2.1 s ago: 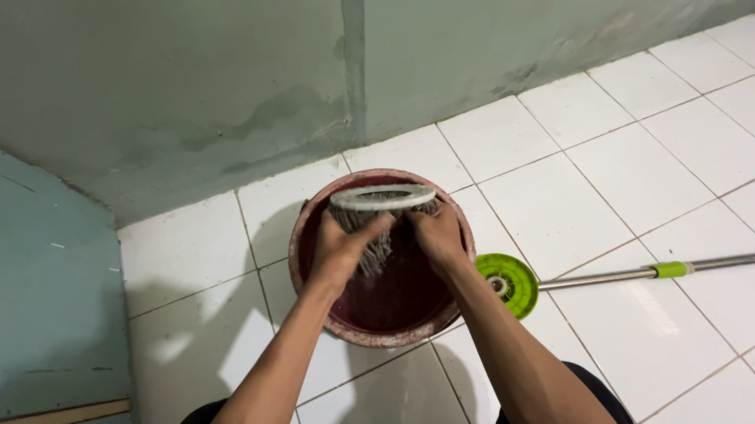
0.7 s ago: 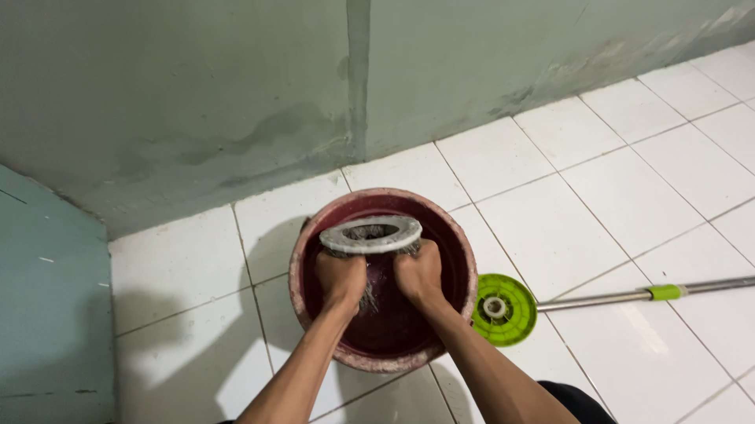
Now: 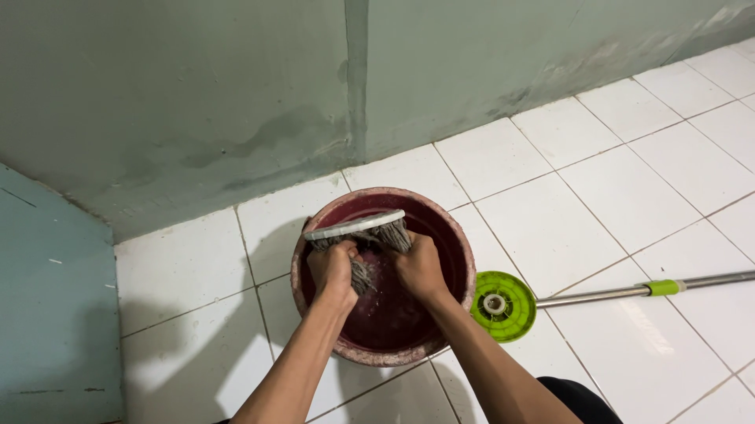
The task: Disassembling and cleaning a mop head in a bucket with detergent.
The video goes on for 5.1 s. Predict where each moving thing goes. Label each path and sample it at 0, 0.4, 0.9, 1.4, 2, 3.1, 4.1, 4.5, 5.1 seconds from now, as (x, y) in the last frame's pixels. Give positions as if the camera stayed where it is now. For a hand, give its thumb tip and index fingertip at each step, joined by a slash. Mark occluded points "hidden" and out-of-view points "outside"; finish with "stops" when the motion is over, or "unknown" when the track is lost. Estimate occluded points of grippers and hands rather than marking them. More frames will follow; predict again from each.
gray string mop head with white ring: (359, 239) (366, 238) (361, 240) (364, 232) (374, 225) (379, 222) (370, 218) (375, 219) (378, 220)
left hand: (352, 247)/(350, 250) (355, 251)/(357, 249) (352, 245)/(353, 239) (377, 247)/(372, 228) (340, 203)/(349, 208) (344, 204)/(352, 205) (336, 204)/(351, 213) (349, 205)/(358, 201) (374, 213)/(374, 201)
right hand: (386, 248)/(381, 235) (398, 260)/(393, 263) (390, 257)/(396, 243) (401, 217)/(378, 239) (400, 222)/(386, 223) (375, 255)/(372, 227) (378, 235)/(372, 223) (381, 245)/(378, 225) (402, 230)/(397, 221)

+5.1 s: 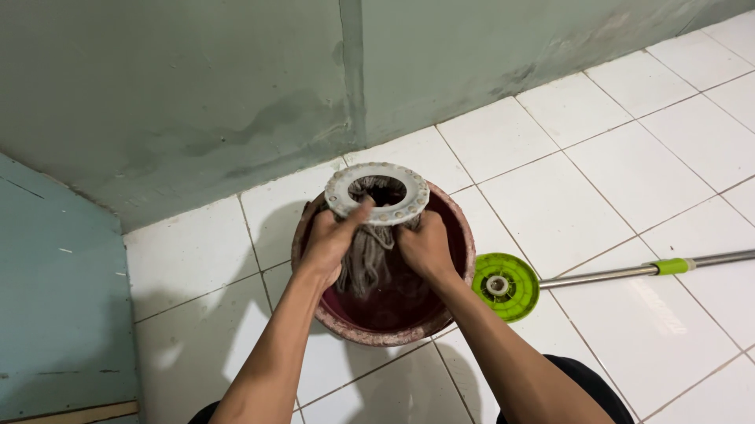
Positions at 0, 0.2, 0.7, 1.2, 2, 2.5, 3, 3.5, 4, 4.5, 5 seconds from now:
gray string mop head with white ring: (375, 214) (379, 213) (381, 212) (372, 219) (354, 231) (345, 219) (362, 230) (360, 226) (349, 243) (347, 260) (338, 260)
left hand: (369, 207)/(371, 195) (393, 251)/(388, 217) (375, 236)/(375, 228) (362, 238)/(359, 232) (342, 234)/(344, 239) (322, 226)/(318, 240) (324, 234)/(335, 206) (320, 217)/(311, 170) (324, 220)/(331, 196) (313, 198)/(314, 205) (311, 193)/(302, 225)
right hand: (400, 223)/(395, 214) (395, 204)/(397, 211) (406, 214)/(398, 207) (405, 233)/(402, 225) (374, 240)/(373, 241) (385, 250)/(386, 226) (390, 234)/(388, 204) (386, 213)/(385, 214) (380, 246)/(391, 197) (383, 210)/(388, 215) (361, 222)/(390, 239)

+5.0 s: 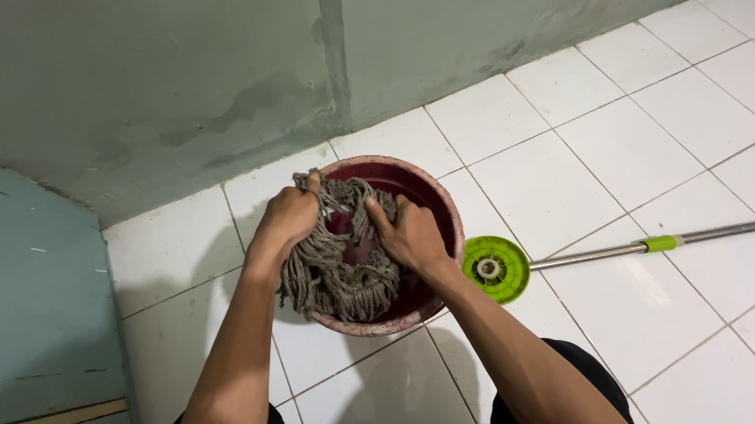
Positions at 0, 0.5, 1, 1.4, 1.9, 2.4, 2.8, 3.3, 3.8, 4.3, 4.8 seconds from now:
gray string mop head with white ring: (342, 245) (344, 247) (339, 239) (334, 237) (334, 227) (341, 222) (344, 217) (337, 208) (335, 216) (329, 216) (328, 208)
left hand: (314, 175)/(305, 207) (319, 187)/(311, 217) (316, 166)/(301, 209) (324, 161)/(301, 207) (315, 157)/(301, 209) (299, 163)/(314, 208) (312, 159)/(316, 196) (292, 156)/(306, 194) (290, 167)/(305, 200) (274, 158)/(294, 210) (274, 135)/(284, 187)
right hand: (366, 206)/(395, 224) (386, 206)/(395, 239) (391, 249)/(376, 215) (389, 249)/(395, 244) (396, 232)/(412, 199) (363, 218)/(376, 212) (376, 194)/(382, 187) (375, 199)/(386, 190) (379, 195)/(382, 236) (389, 198)/(383, 224) (365, 253)/(361, 232)

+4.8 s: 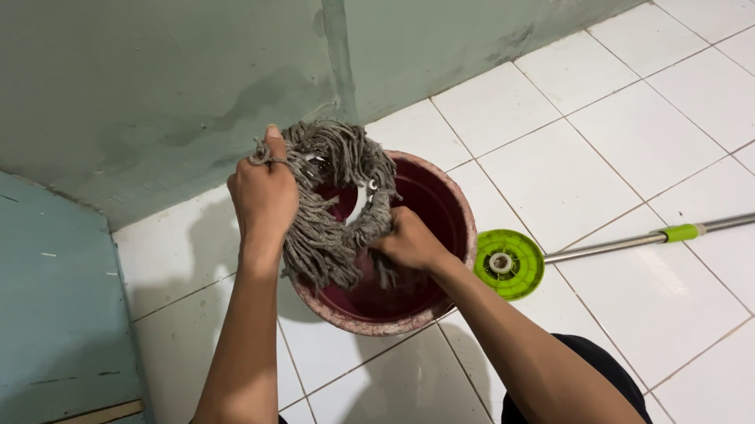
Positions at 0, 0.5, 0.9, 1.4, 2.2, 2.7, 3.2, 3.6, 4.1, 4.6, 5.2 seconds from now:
gray string mop head with white ring: (330, 203) (325, 196) (331, 193) (329, 177) (341, 211) (340, 196) (325, 187) (338, 190) (331, 200) (324, 197) (323, 188)
left hand: (274, 130)/(286, 183) (267, 129)/(283, 185) (260, 130)/(280, 179) (260, 160)/(293, 190) (310, 165)/(311, 207) (311, 160)/(315, 188) (291, 164)/(293, 163) (302, 166)/(313, 174) (276, 164)/(302, 219) (270, 148)/(286, 183) (278, 118)/(286, 161)
right hand: (369, 247)/(364, 226) (378, 235)/(369, 226) (392, 236)/(381, 232) (368, 185)/(378, 215) (403, 178)/(394, 221) (408, 180)/(393, 196) (384, 215)/(402, 187) (373, 177)/(386, 178) (392, 168)/(383, 204) (395, 178)/(396, 219) (359, 240)/(363, 204)

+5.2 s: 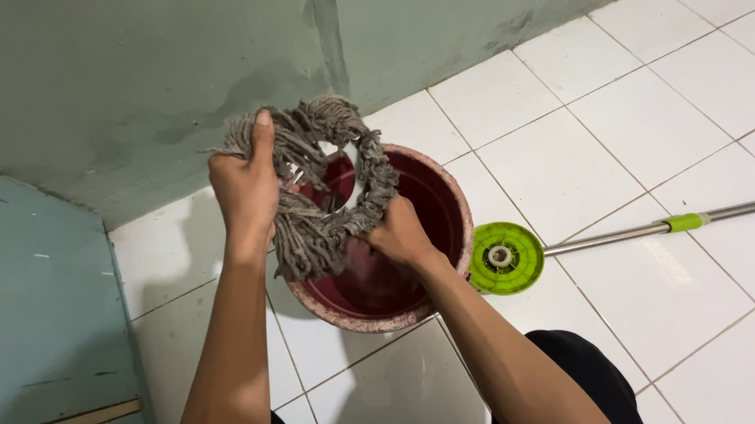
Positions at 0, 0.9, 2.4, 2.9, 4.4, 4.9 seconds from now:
gray string mop head with white ring: (315, 186) (328, 192) (313, 186) (348, 174) (339, 234) (307, 196)
left hand: (266, 117)/(276, 161) (289, 126)/(287, 174) (248, 129)/(268, 156) (295, 162)/(315, 170) (354, 164)/(325, 190) (336, 129)/(287, 144)
right hand: (354, 236)/(357, 201) (388, 233)/(391, 237) (379, 225)/(402, 195) (371, 182)/(374, 192) (385, 181)/(386, 204) (372, 228)/(377, 179)

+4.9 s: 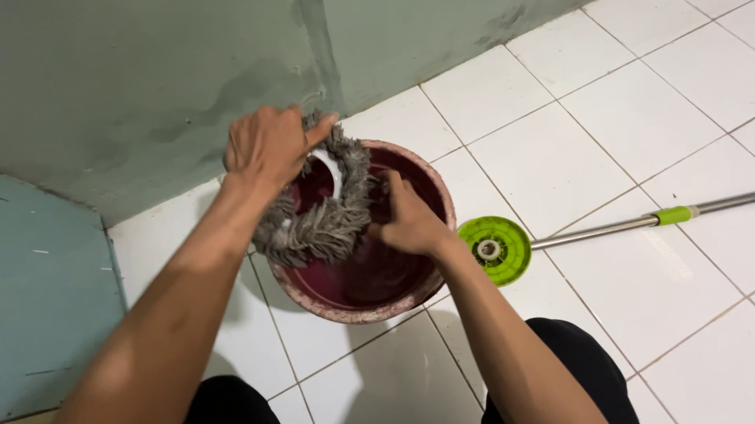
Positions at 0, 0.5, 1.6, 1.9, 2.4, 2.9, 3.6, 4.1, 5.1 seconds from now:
gray string mop head with white ring: (309, 192) (317, 178) (302, 177) (311, 186) (314, 188) (319, 183) (321, 180) (327, 168) (338, 178)
left hand: (337, 124)/(289, 140) (346, 116)/(297, 119) (330, 112)/(276, 126) (339, 118)/(288, 127) (343, 123)/(291, 132) (343, 114)/(295, 129) (336, 110)/(289, 130) (319, 98)/(279, 116) (345, 87)/(305, 98)
right hand: (375, 222)/(380, 173) (338, 240)/(322, 199) (347, 221)/(384, 139) (356, 210)/(350, 161) (366, 216)/(367, 221) (362, 208)/(356, 196) (373, 210)/(372, 200) (340, 181)/(378, 172) (325, 237)/(353, 194)

